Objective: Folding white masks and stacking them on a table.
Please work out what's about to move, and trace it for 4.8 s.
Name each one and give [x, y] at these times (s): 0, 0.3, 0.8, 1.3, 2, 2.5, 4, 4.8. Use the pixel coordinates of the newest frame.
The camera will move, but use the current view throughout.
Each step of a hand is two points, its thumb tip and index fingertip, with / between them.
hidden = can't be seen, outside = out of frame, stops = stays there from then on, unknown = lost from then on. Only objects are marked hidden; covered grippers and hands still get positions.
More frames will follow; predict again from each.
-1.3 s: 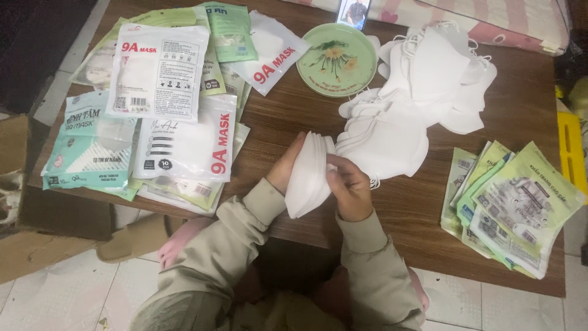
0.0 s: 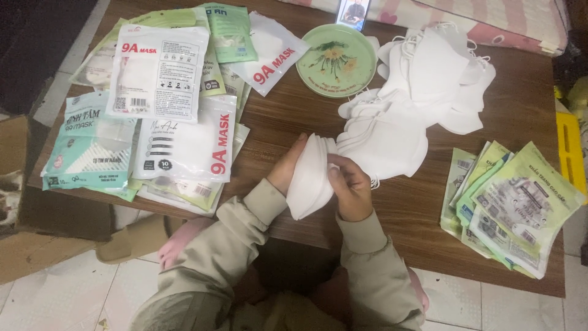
stack of folded white masks: [310, 177] [310, 176] [310, 177] [311, 179] [314, 179] [334, 164] [297, 148] [305, 156]
single white mask: hidden hidden hidden hidden hidden hidden [374, 156] [317, 158]
left hand: [316, 129]/[321, 133] [317, 128]/[321, 133] [315, 130]/[317, 133] [311, 136]/[311, 142] [313, 139]/[312, 148] [306, 136]/[280, 130] [311, 144]/[299, 135] [312, 166]/[309, 145]
right hand: [333, 170]/[328, 157] [330, 170]/[329, 153] [328, 171]/[327, 158] [336, 169]/[328, 163] [338, 164]/[340, 143] [352, 162]/[370, 147] [393, 147]/[398, 137] [329, 171]/[332, 171]

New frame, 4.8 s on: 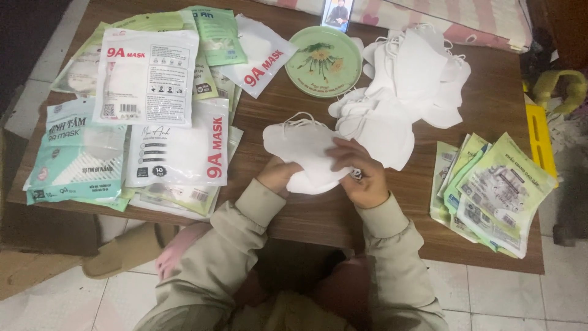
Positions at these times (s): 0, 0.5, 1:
single white mask: [317, 158] [316, 144] hidden
left hand: [310, 166]/[305, 145] [311, 170]/[316, 145] [307, 154]/[299, 138]
right hand: [330, 170]/[332, 170] [335, 162]/[332, 159] [319, 168]/[330, 149]

